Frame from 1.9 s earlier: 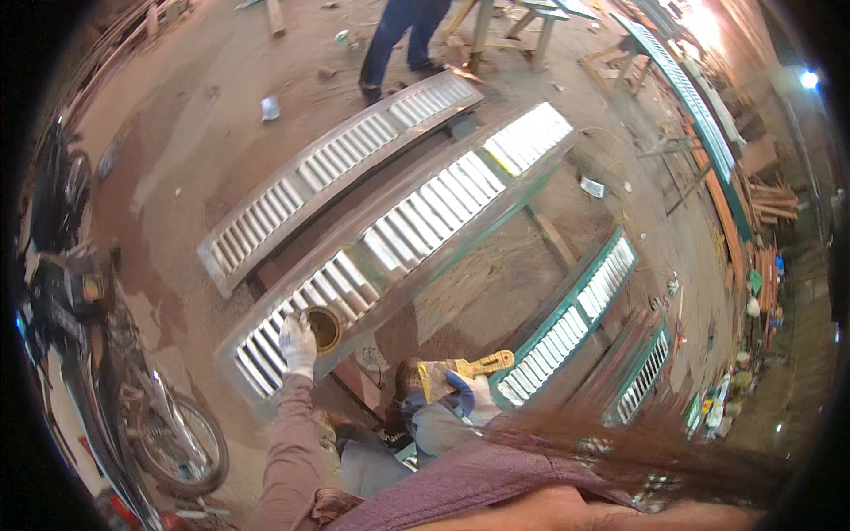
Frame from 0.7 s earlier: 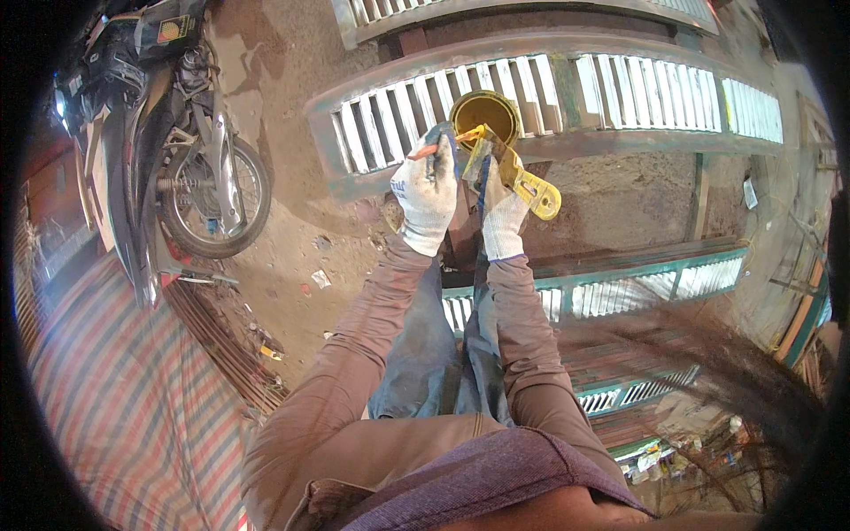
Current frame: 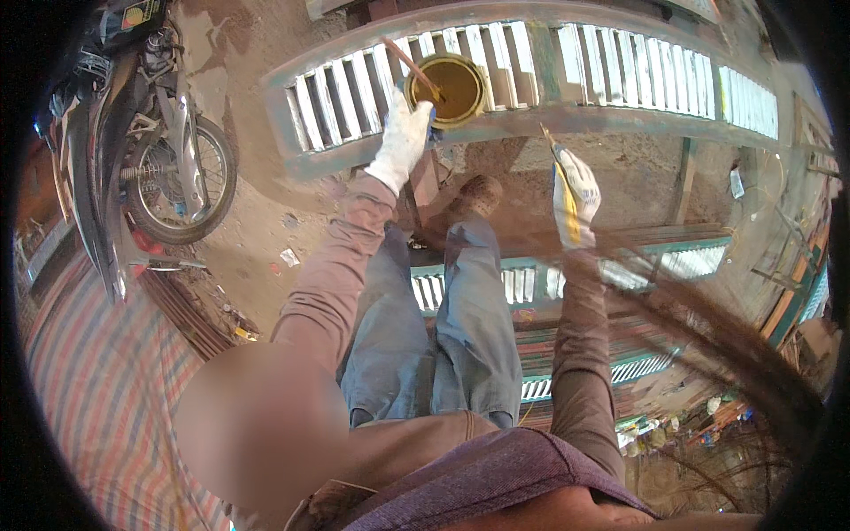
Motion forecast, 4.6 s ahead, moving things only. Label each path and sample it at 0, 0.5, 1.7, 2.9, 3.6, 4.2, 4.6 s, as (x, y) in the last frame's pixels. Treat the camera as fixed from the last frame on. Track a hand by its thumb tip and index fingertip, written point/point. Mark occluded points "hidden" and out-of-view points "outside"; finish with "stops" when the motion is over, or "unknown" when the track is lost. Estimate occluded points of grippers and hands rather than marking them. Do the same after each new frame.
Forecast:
red can of yellow putty: (446, 90) (435, 45) (438, 53) stops
wooden stir stick: (414, 69) (439, 43) hidden hidden hidden hidden hidden
yellow-handled putty knife: (563, 183) (508, 191) (548, 203) (516, 172) (516, 154) (386, 193) (514, 154)
left hand: (424, 107)/(413, 88) (404, 63)/(402, 53) (280, 155)/(281, 165) (313, 146)/(289, 164) (316, 144)/(293, 164) (338, 141)/(308, 158) (333, 142)/(303, 159)
right hand: (557, 171)/(559, 152) (510, 177)/(504, 162) (545, 182)/(536, 163) (513, 150)/(497, 139) (516, 146)/(517, 130) (395, 177)/(390, 158) (506, 146)/(510, 132)

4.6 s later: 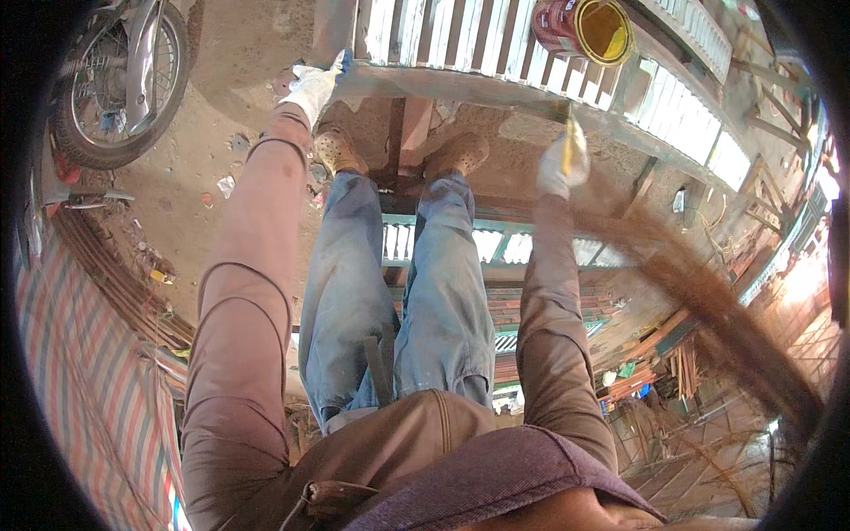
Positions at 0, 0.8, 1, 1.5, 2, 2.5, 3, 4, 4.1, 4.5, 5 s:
yellow-handled putty knife: (568, 141) (463, 159) (556, 152) (508, 156) (549, 148) (521, 163) (517, 190) (406, 156) (451, 158) (473, 179) (489, 139)
left hand: (349, 57)/(294, 69) (321, 57)/(272, 71) (315, 59)/(268, 72) unknown
right hand: (565, 132)/(570, 120) (468, 137)/(472, 120) (562, 134)/(571, 127) (522, 141)/(528, 129) (562, 131)/(564, 119) (527, 139)/(519, 121) (521, 167)/(520, 147) (410, 131)/(401, 107) (458, 132)/(448, 109) (475, 154)/(462, 134) (496, 119)/(482, 100)

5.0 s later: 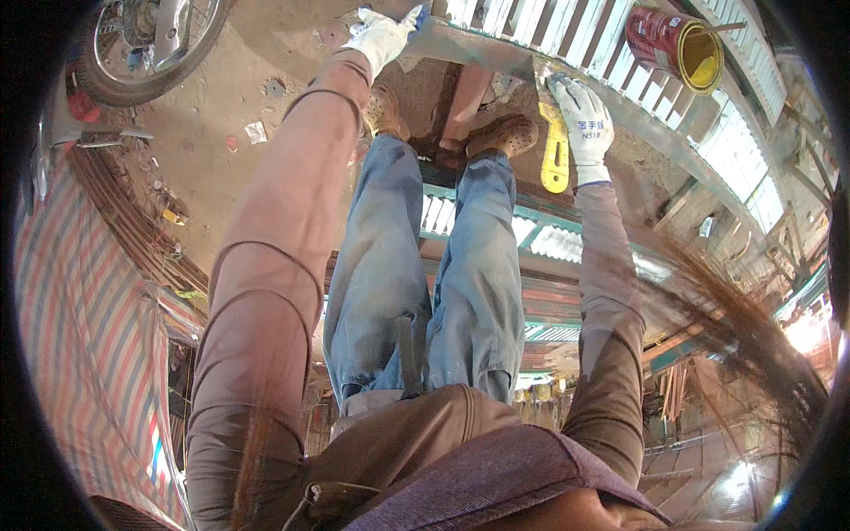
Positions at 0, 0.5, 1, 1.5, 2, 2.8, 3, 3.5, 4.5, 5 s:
wooden stir stick: (722, 28) (722, 28) (722, 28) (709, 30) (692, 33) (732, 91) (702, 61) (705, 41) stops
yellow-handled putty knife: (552, 129) (542, 132) (530, 178) (651, 192) (676, 176) (698, 135) (693, 145) (564, 153) (550, 116) (389, 100)
left hand: (420, 12)/(360, 13) (415, 7)/(352, 14) outside (738, 71)/(735, 57) outside (703, 52)/(697, 34) (684, 35)/outside (390, 153)/(363, 135) (392, 201)/(392, 183) (392, 201)/(392, 183)
right hand: (563, 110)/(552, 88) (555, 109)/(542, 87) (541, 156)/(539, 136) (629, 178)/(634, 167) (661, 156)/(666, 146) (683, 105)/(686, 93) (671, 127)/(677, 113) (578, 136)/(584, 116) (558, 108)/(571, 98) (420, 89)/(436, 63)

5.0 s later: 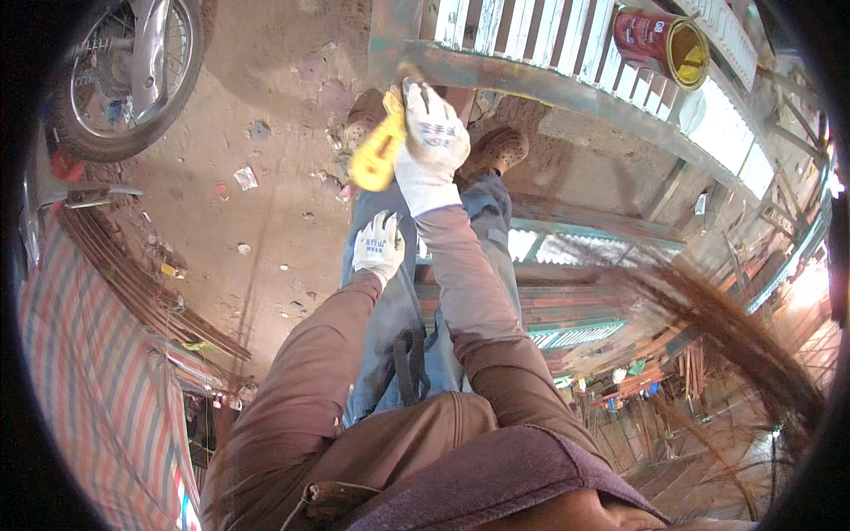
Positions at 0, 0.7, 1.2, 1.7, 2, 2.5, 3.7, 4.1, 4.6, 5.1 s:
yellow-handled putty knife: (385, 133) (429, 147) (465, 154) (514, 162) (454, 115) (359, 127) (445, 140) (452, 175) (443, 186) (349, 176)
left hand: (397, 234)/(394, 216) (396, 235)/(392, 216) (396, 237)/(392, 219) (396, 235)/(392, 214) (395, 236)/(391, 216) (397, 239)/(393, 218) (399, 240)/(395, 219) (399, 235)/(395, 215) (398, 234)/(394, 213) (389, 223)/(385, 199)
right hand: (415, 117)/(428, 89) (440, 130)/(441, 115) (475, 120)/(472, 95) (512, 131)/(519, 115) (460, 109)/(479, 87) (388, 115)/(391, 83) (440, 111)/(432, 82) (450, 145)/(432, 123) (449, 153)/(430, 136) (375, 149)/(366, 126)

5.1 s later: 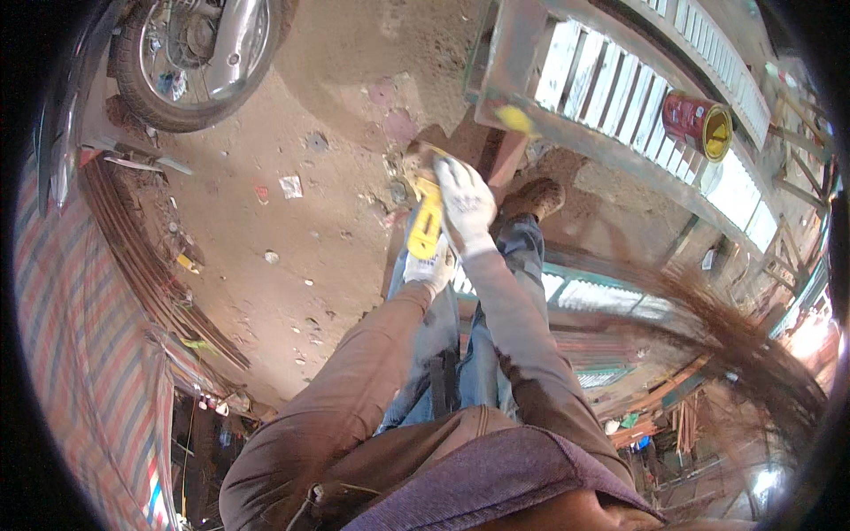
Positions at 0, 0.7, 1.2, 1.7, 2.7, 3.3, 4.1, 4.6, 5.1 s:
yellow-handled putty knife: (428, 202) (469, 186) (476, 156) (456, 165) (435, 102) outside (436, 27) outside (460, 4)
left hand: (447, 252)/(445, 230) (371, 255)/(363, 235) (272, 195)/(264, 176) outside outside outside outside outside outside
right hand: (455, 181)/(451, 159) (476, 167)/(487, 146) (459, 143)/(466, 133) (467, 139)/(482, 140) (444, 106)/(463, 117) (454, 13)/(475, 28) (451, 45)/(467, 62) outside/(489, 11) (478, 11)/(489, 28)

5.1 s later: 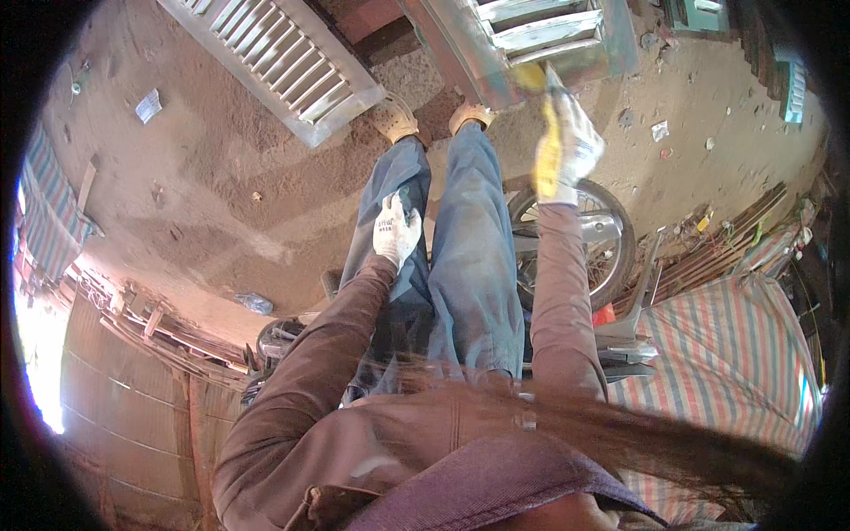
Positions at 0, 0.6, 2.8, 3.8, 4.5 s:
yellow-handled putty knife: (550, 135) (548, 106) (519, 155) (559, 138) (523, 45)
left hand: (413, 211)/(398, 193) (407, 209)/(393, 189) (386, 196)/(368, 176) (374, 14)/outside unknown
right hand: (540, 115)/(549, 99) (563, 95)/(570, 80) (527, 129)/(535, 116) (544, 122)/(556, 110) (499, 18)/(501, 16)

